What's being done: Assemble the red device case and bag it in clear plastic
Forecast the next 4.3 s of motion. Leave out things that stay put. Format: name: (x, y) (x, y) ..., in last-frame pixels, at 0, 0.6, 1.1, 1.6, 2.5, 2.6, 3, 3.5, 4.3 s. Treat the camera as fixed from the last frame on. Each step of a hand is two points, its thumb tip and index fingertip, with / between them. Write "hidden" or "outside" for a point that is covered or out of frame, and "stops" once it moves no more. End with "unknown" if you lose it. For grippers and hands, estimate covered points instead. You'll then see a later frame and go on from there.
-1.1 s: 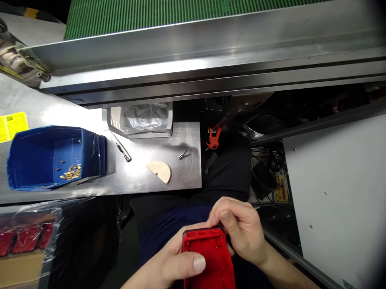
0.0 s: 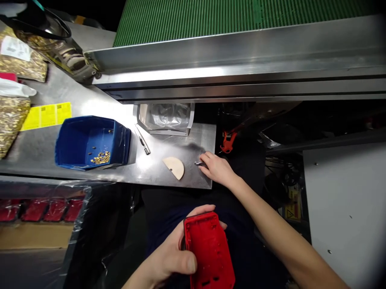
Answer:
red and black plastic device case: (208, 252) (212, 246) (216, 250) (219, 248) (209, 227) (208, 227) (200, 216) (212, 238) (211, 242)
small metal nail clipper: (199, 164) (207, 222) (209, 224) (218, 202) (214, 166) (209, 170) (206, 220) (213, 216) (209, 216)
left hand: (192, 270)/(211, 209) (213, 251)/(217, 210) (226, 255)/(230, 235) (221, 249)/(225, 232) (216, 244)/(207, 200) (214, 245)/(206, 200) (215, 246)/(198, 195) (203, 240)/(208, 195) (208, 237)/(217, 202)
right hand: (201, 165)/(201, 162) (214, 230)/(207, 220) (219, 232)/(210, 223) (225, 208)/(220, 207) (214, 173)/(217, 171) (209, 172)/(213, 170) (210, 223)/(210, 225) (222, 226)/(217, 216) (218, 223)/(214, 217)

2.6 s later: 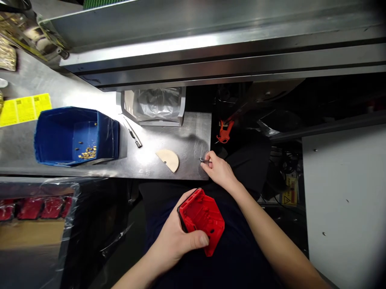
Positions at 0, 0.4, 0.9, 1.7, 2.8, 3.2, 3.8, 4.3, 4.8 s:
red and black plastic device case: (201, 220) (193, 209) (204, 232) (203, 236) (201, 236) (199, 235) (174, 213) (180, 208) (199, 212)
small metal nail clipper: (204, 161) (200, 210) (206, 207) (202, 208) (202, 206) (212, 168) (192, 149) stops
left hand: (206, 239)/(200, 192) (207, 240)/(192, 187) (193, 235)/(202, 187) (198, 232)/(211, 194) (195, 227)/(213, 196) (191, 225)/(211, 200) (172, 219)/(180, 185) (166, 186)/(178, 179) (180, 185)/(193, 184)
right hand: (204, 163)/(209, 161) (202, 216)/(203, 218) (215, 219)/(210, 209) (212, 215)/(207, 209) (213, 213)/(207, 205) (213, 176)/(212, 170) (189, 154)/(191, 151) (184, 227)/(188, 230) (203, 236)/(205, 237)

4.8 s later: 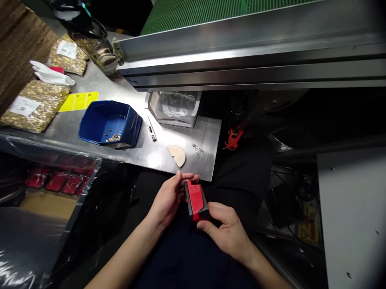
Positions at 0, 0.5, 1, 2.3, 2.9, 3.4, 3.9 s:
left hand: (183, 172)/(195, 176) (200, 184)/(209, 189) (196, 181)/(204, 186) (186, 173)/(194, 175) (193, 177)/(201, 178) (200, 188)/(203, 176) (204, 204)/(195, 173)
right hand: (196, 222)/(198, 226) (199, 209)/(198, 214) (196, 203)/(197, 208) (199, 208)/(199, 217) (197, 201)/(196, 209) (199, 191)/(193, 189) (206, 193)/(204, 186)

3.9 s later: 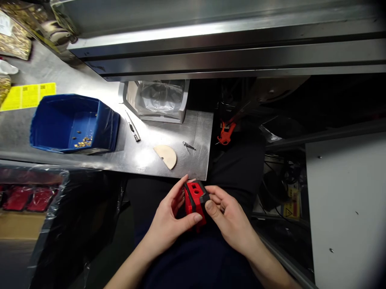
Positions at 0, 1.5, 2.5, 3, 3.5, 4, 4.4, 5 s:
red and black plastic device case: (196, 201) (195, 212) (201, 194) (148, 208) (146, 224) (161, 242) (165, 242) (166, 241)
cream half-round buffing pad: (166, 156) (166, 156) (166, 156) (165, 157) (175, 176) (187, 254) (187, 251) (173, 260)
left hand: (202, 214)/(188, 177) (193, 190)/(200, 187) (174, 217)/(185, 171) (130, 202)/(152, 183) (133, 196)/(162, 192) (148, 210)/(173, 201) (157, 208)/(178, 206) (157, 209)/(175, 202)
right hand: (204, 202)/(200, 192) (197, 215)/(198, 229) unknown

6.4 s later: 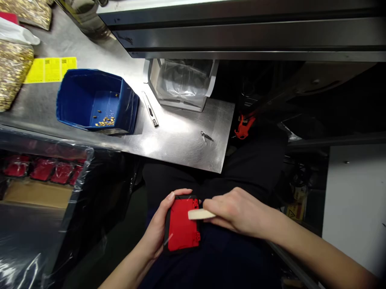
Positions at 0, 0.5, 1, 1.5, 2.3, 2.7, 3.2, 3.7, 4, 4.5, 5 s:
red and black plastic device case: (183, 224) (185, 221) (184, 221) (183, 218) (181, 217) (184, 217) (183, 214) (183, 216) (184, 216) (184, 216) (183, 212)
cream half-round buffing pad: (202, 214) (188, 232) (200, 213) (188, 226) (197, 210) (200, 217) (187, 224) (196, 213) (189, 217) (202, 218) (185, 211)
right hand: (200, 228)/(208, 223) (197, 234)/(206, 228) (200, 225)/(207, 221) (198, 228)/(208, 224) (195, 221)/(200, 217) (197, 221)/(201, 218) (194, 225)/(205, 221) (196, 223)/(205, 221) (195, 225)/(205, 223) (199, 220)/(206, 218) (190, 217)/(197, 214)

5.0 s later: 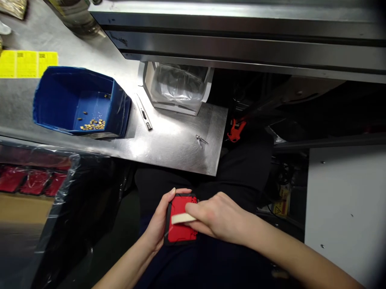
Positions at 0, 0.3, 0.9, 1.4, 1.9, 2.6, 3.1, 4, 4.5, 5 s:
red and black plastic device case: (182, 219) (182, 219) (176, 223) (166, 218) (168, 211) (152, 217) (152, 219) (167, 237) (153, 203) (166, 214)
cream half-round buffing pad: (184, 218) (193, 228) (192, 183) (173, 151) stops
orange air blow gun: (236, 130) (236, 130) (236, 130) (236, 130) (235, 135) (224, 204) (190, 212) (208, 207) (205, 210) (199, 203)
left hand: (176, 191)/(189, 193) (176, 190)/(189, 191) (163, 194)/(180, 190) (149, 193)/(169, 187) (150, 189)/(170, 183) (141, 202)/(155, 189) (142, 208)/(157, 192) (168, 273)/(171, 196) (167, 204)/(137, 182) (166, 227)/(167, 182)
right hand: (190, 224)/(197, 220) (193, 229)/(202, 225) (190, 188)/(198, 188) (232, 138)/(230, 139) (240, 131)/(232, 125) (229, 193)/(224, 191) (201, 212)/(206, 208) (218, 202)/(230, 200) (218, 209)/(225, 209) (212, 202)/(213, 196)

